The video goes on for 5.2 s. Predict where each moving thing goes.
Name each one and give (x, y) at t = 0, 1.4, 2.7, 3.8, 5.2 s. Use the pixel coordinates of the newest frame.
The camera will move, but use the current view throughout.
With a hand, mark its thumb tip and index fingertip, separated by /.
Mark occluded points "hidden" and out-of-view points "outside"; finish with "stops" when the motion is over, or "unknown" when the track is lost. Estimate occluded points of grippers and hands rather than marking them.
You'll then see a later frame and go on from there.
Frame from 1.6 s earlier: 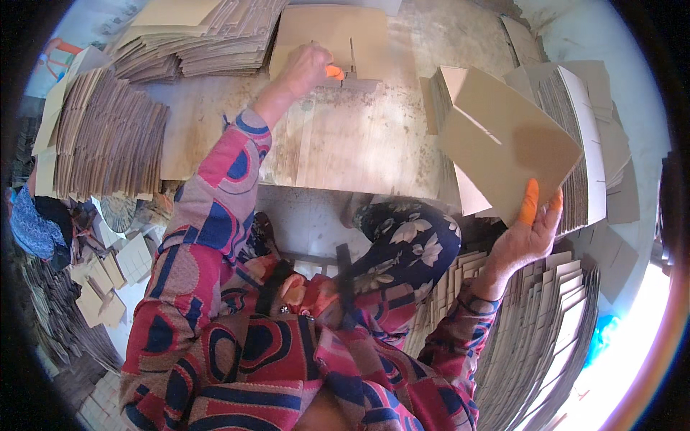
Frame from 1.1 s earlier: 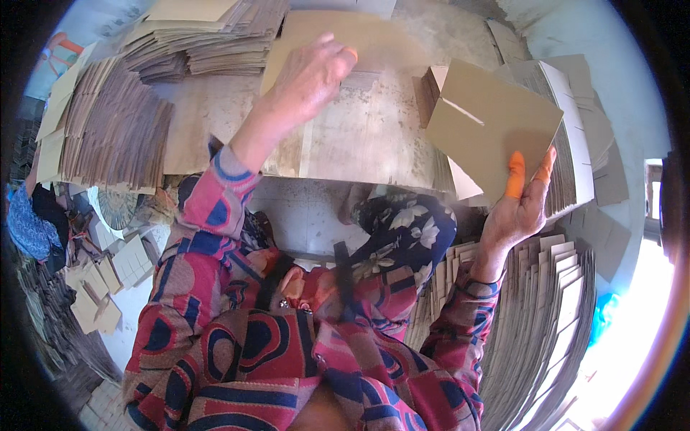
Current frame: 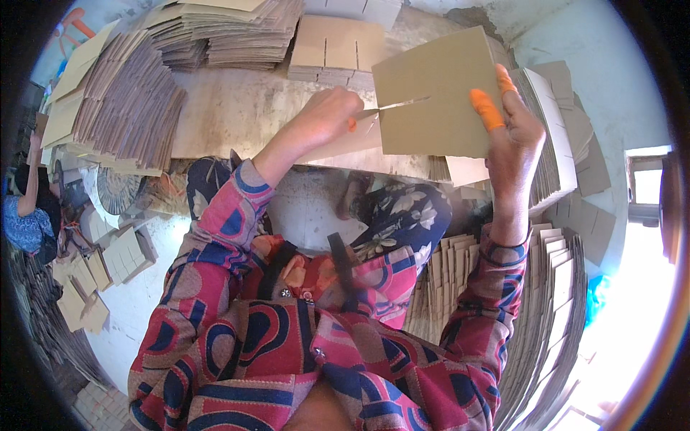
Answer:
single-slot cardboard sheet: (433, 95) (379, 132) (379, 134) (379, 166) (363, 165)
two-slot cardboard sheet: (345, 134) (347, 144) (343, 136) (325, 143) (345, 155)
single-slot cardboard sheet: hidden (472, 152) (488, 81) (369, 103) (342, 153)
left hand: (346, 121)/(344, 119) (355, 120)/(354, 115) (316, 140)/(311, 115) (316, 129)/(316, 127) (328, 132)/(329, 126)
right hand: (477, 96)/(493, 72) (385, 126)/(387, 104) (530, 111)/(557, 88) (396, 86)/(404, 48) (369, 145)/(374, 137)

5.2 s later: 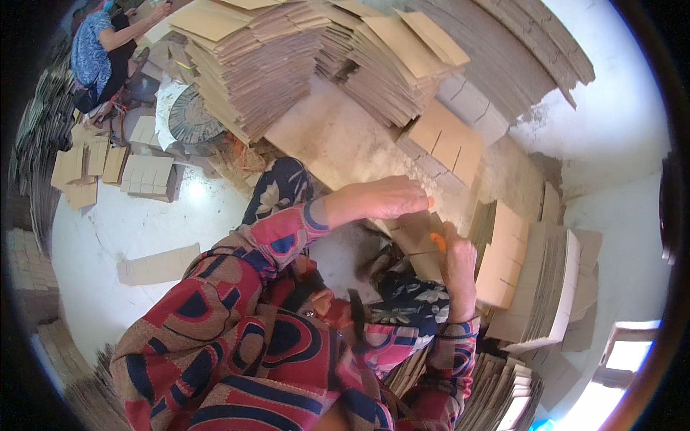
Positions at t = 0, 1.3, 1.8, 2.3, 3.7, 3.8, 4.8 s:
two-slot cardboard sheet: (445, 140) (445, 140) (445, 140) (445, 141) (425, 211) (424, 211) (424, 202)
single-slot cardboard sheet: (499, 276) (499, 276) (499, 276) (501, 276) (521, 226) (519, 225) (508, 212)
left hand: (416, 210)/(419, 207) (220, 10)/outside (410, 159)/(411, 143) (430, 161)/(434, 152) (427, 200)/(430, 200) (428, 200)/(431, 201) (431, 196)/(434, 190)
right hand: (437, 237)/(444, 233) (477, 291)/(485, 283) (463, 267)/(477, 273) (479, 279)/(484, 286) (545, 247)/(570, 224) (542, 244)/(567, 220) (534, 223)/(554, 195)

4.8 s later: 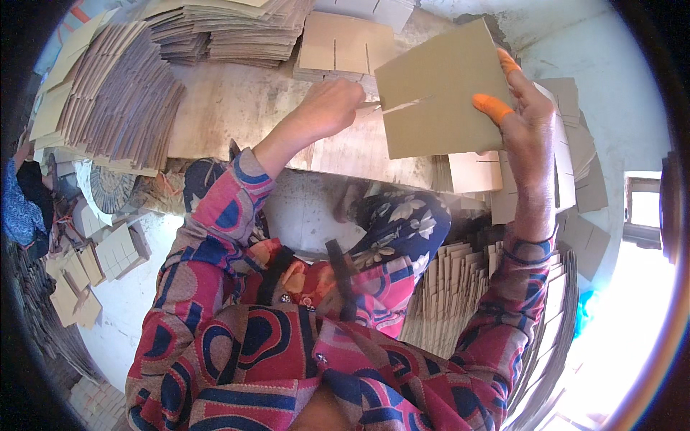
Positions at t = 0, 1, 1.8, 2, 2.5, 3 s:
two-slot cardboard sheet: (347, 123) (348, 125) (346, 138) (351, 134) (342, 136) (341, 144)
single-slot cardboard sheet: (442, 95) (433, 87) (379, 129) (386, 132) (383, 134) (378, 146)
single-slot cardboard sheet: (474, 169) (474, 169) (474, 169) (474, 169) (472, 150) (447, 142)
left hand: (349, 114)/(351, 105) (344, 117)/(350, 107) (353, 124)/(359, 104) (334, 136)/(329, 93) (309, 140)/(306, 127) (320, 140)/(321, 129)
right hand: (483, 96)/(495, 51) (471, 84)/(480, 47) (385, 143)/(396, 100) (455, 123)/(484, 110) (471, 161)/(479, 162) (529, 112)/(540, 77)

